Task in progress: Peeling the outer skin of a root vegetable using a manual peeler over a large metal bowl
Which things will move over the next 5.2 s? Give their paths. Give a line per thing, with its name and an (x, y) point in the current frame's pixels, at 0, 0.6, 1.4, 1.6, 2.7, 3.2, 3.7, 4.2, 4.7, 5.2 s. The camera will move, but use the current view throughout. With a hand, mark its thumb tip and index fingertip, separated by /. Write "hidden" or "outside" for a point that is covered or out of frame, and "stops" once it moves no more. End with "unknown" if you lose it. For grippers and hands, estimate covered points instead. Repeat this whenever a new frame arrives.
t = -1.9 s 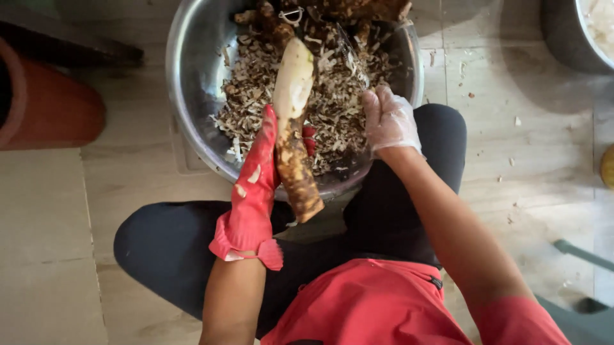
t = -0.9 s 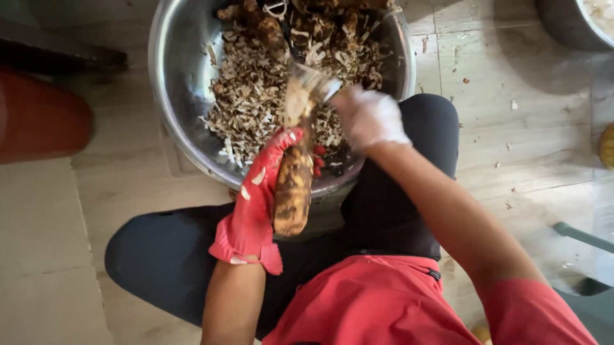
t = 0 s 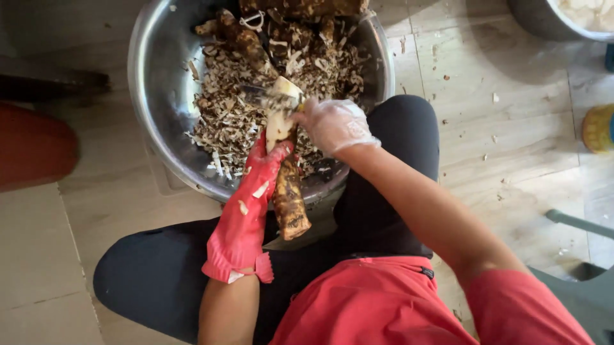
long partly peeled root vegetable: (285, 159) (276, 155) (274, 159) (264, 152) (264, 130) (268, 131) (277, 137) (267, 131) (270, 128) (262, 134)
yellow-handled metal peeler: (290, 103) (314, 73) (295, 86) (290, 117) (305, 166) (305, 160) (309, 118) (300, 136) (301, 146) (306, 152)
left hand: (289, 143)/(277, 128) (253, 133)/(291, 143) (254, 139)/(285, 151) (255, 134)/(265, 141) (238, 123)/(268, 114) (242, 116)/(250, 100) (258, 114)/(279, 127) (243, 116)/(249, 115) (244, 105)/(262, 112) (234, 126)/(271, 115)
right hand: (310, 107)/(311, 99) (319, 99)/(332, 91) (334, 98)/(327, 97) (303, 132)/(319, 122) (317, 178)/(329, 169) (316, 174)/(332, 167) (308, 143)/(325, 141) (307, 153)/(329, 147) (316, 158)/(334, 152) (318, 164)/(333, 158)

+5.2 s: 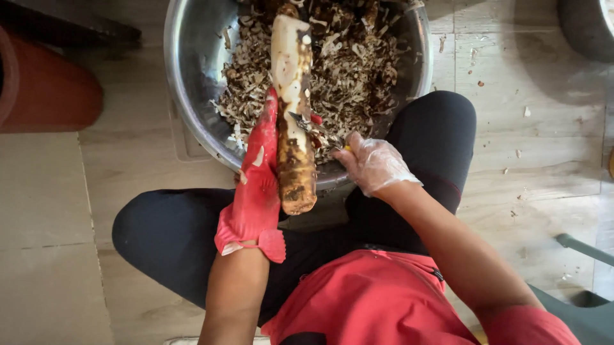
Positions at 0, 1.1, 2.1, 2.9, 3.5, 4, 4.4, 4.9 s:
long partly peeled root vegetable: (293, 115) (293, 124) (299, 116) (293, 107) (299, 111) (291, 100) (304, 117) (307, 131)
yellow-handled metal peeler: (329, 141) (352, 86) (329, 127) (332, 138) (336, 127) (335, 143) (338, 128) (330, 126)
left hand: (267, 102)/(305, 97) (272, 96)/(310, 95) (271, 94)/(309, 91) (259, 88)/(298, 88) (270, 96)/(302, 86) (257, 86)/(293, 89) (283, 99)/(293, 141) (286, 109)/(315, 143)
right hand: (340, 156)/(355, 152) (354, 96)/(364, 103) (336, 144)/(351, 144) (341, 159)/(356, 161) (342, 149)/(358, 150) (345, 163)/(358, 160) (342, 145)/(360, 144) (341, 142)/(362, 138)

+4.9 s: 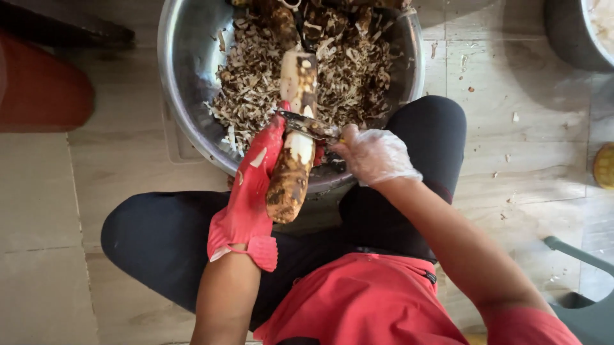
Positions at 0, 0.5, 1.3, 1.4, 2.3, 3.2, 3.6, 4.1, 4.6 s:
long partly peeled root vegetable: (299, 137) (304, 135) (294, 142) (294, 144) (291, 126) (287, 120) (293, 121) (313, 146) (312, 147)
yellow-handled metal peeler: (323, 131) (326, 116) (325, 74) (342, 67) (327, 87) (308, 113) (309, 125) (326, 82) (328, 110)
left hand: (278, 115)/(308, 149) (310, 122)/(301, 111) (307, 136)/(302, 120) (302, 142)/(300, 116) (282, 114)/(300, 110) (262, 114)/(286, 110) (275, 115)/(277, 136) (290, 135)/(309, 127) (303, 130)/(314, 129)
right hand: (334, 148)/(354, 143) (336, 129)/(355, 123) (335, 100)/(340, 97) (360, 98)/(353, 83) (338, 107)/(341, 103) (316, 132)/(333, 132) (320, 133)/(340, 130) (333, 103)/(352, 100) (340, 109)/(353, 111)

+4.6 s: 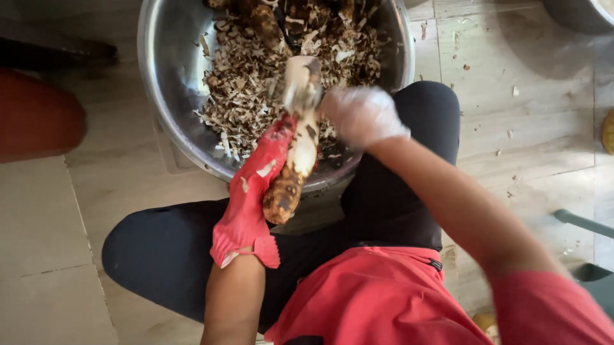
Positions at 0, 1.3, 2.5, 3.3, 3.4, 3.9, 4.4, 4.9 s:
long partly peeled root vegetable: (303, 140) (290, 119) (299, 138) (299, 134) (301, 135) (302, 133) (307, 134) (299, 135)
yellow-handled metal peeler: (315, 101) (306, 129) (338, 65) (326, 111) (328, 114) (324, 94) (346, 39) (333, 43)
left hand: (292, 125)/(304, 122) (261, 124)/(285, 105) (273, 125)/(298, 118) (301, 131)/(297, 112) (301, 134)/(298, 113) (299, 131)/(308, 109) (306, 142)/(314, 107) (293, 135)/(309, 116)
right hand: (327, 98)/(341, 98) (323, 133)/(330, 121) (346, 83)/(363, 83) (340, 122)/(348, 104) (342, 129)/(351, 106) (333, 112)/(349, 93) (351, 55)/(366, 59) (346, 55)/(358, 57)

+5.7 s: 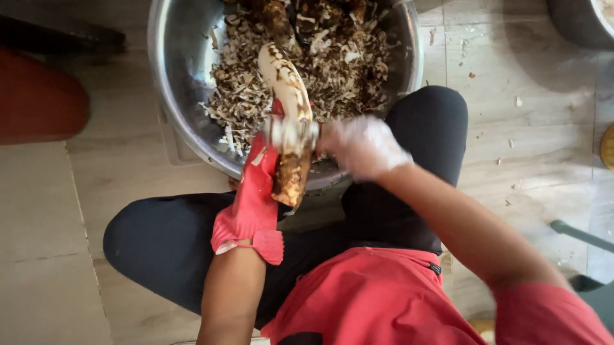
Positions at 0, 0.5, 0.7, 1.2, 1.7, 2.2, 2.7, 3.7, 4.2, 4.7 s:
long partly peeled root vegetable: (296, 123) (298, 121) (289, 120) (290, 107) (300, 110) (321, 142) (322, 136) (331, 144) (306, 123) (302, 132)
yellow-handled metal peeler: (312, 134) (330, 75) (336, 100) (334, 146) (340, 99) (341, 77) (349, 72) (366, 53) (319, 126) (310, 129)
left hand: (276, 112)/(315, 119) (274, 106)/(305, 103) (267, 98)/(296, 98) (263, 97)/(295, 97) (273, 110)/(295, 102) (293, 140)/(324, 132) (305, 125)/(328, 127) (321, 134)/(336, 140) (285, 126)/(310, 114) (309, 82)/(331, 85)
right hand: (323, 143)/(331, 135) (333, 98)/(346, 99) (345, 122)/(355, 118) (345, 163)/(361, 160) (344, 119)/(360, 123) (341, 101)/(359, 99) (362, 94)/(365, 95) (371, 69)/(385, 78) (328, 137)/(343, 129) (334, 107)/(346, 96)

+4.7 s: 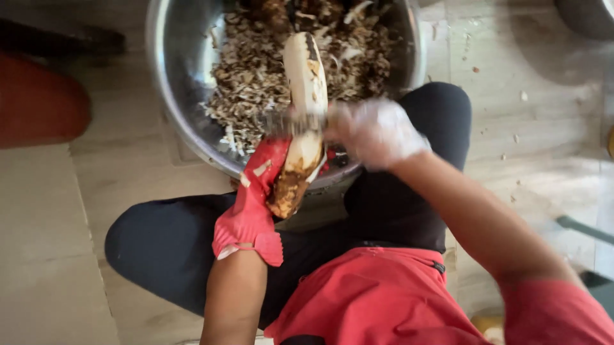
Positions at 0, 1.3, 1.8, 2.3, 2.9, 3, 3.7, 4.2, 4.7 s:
long partly peeled root vegetable: (308, 125) (321, 124) (333, 136) (334, 133) (333, 136) (334, 132) (330, 132) (324, 126) (320, 120)
yellow-handled metal peeler: (317, 122) (347, 71) (375, 39) (370, 46) (356, 59) (369, 42) (364, 51) (376, 46) (355, 84)
left hand: (316, 73)/(339, 77) (306, 109)/(344, 110) (322, 137)/(341, 136) (331, 121)/(341, 132) (349, 137)/(340, 131) (344, 136)/(337, 129) (351, 161)/(343, 129) (337, 145)/(348, 122) (328, 137)/(339, 128)
right hand: (342, 99)/(354, 88) (360, 77)/(369, 82) (381, 51)/(389, 59) (371, 68)/(390, 67) (363, 68)/(379, 76) (366, 60)/(383, 72) (368, 75)/(380, 82) (376, 66)/(388, 71) (359, 101)/(379, 103)

